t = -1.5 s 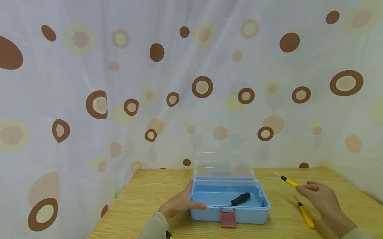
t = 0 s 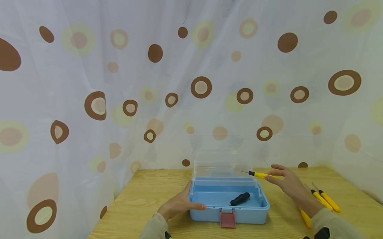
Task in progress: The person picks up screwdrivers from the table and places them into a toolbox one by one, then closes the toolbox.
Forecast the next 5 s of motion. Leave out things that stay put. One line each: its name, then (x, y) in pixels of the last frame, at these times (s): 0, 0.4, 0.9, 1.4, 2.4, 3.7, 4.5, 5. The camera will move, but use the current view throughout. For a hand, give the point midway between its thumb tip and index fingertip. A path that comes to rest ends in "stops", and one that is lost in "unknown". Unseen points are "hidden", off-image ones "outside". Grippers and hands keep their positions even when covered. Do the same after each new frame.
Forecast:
yellow-handled screwdriver: (258, 175) (249, 174) (240, 174) (237, 175) (231, 167) stops
right hand: (266, 173) (258, 172) (249, 172) (246, 172) (252, 170) (273, 172) (287, 182) (297, 193)

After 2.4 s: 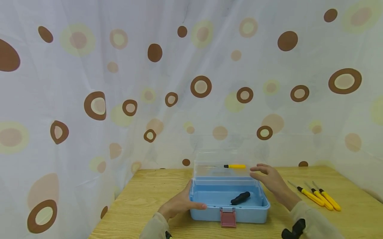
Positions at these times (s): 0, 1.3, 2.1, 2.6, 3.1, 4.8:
yellow-handled screwdriver: (304, 211) (304, 211) (304, 211) (304, 211) (304, 211) (306, 200)
right hand: (252, 170) (273, 171) (288, 181) (298, 192) (301, 207) (309, 203)

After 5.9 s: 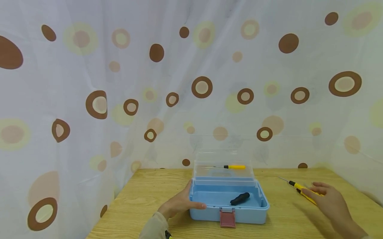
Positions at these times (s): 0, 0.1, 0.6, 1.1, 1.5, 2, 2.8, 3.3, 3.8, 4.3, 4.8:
yellow-handled screwdriver: (299, 187) (298, 185) (291, 178) (279, 173) (268, 171) (255, 170) (240, 174) (232, 171) stops
right hand: (305, 185) (304, 184) (298, 177) (286, 173) (274, 170) (261, 168) (246, 171) (245, 170) (248, 167) (250, 167) (258, 166)

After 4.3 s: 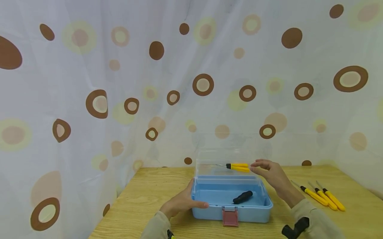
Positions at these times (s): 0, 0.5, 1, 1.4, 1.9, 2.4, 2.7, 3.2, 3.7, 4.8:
right hand: (253, 165) (261, 164) (269, 164) (277, 166) (291, 170) (300, 173) (304, 177) (311, 185) (314, 193) unknown

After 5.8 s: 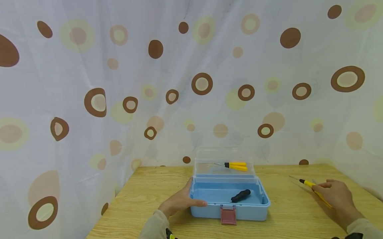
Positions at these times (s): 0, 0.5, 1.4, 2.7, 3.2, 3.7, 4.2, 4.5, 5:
yellow-handled screwdriver: (308, 184) (306, 180) (293, 171) (256, 169) (245, 170) (240, 172) (235, 176) stops

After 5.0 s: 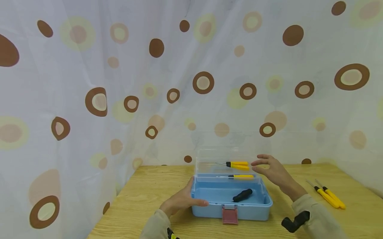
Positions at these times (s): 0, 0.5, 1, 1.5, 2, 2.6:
right hand: (253, 165) (259, 166) (273, 167) (284, 170) (292, 171) (303, 173)

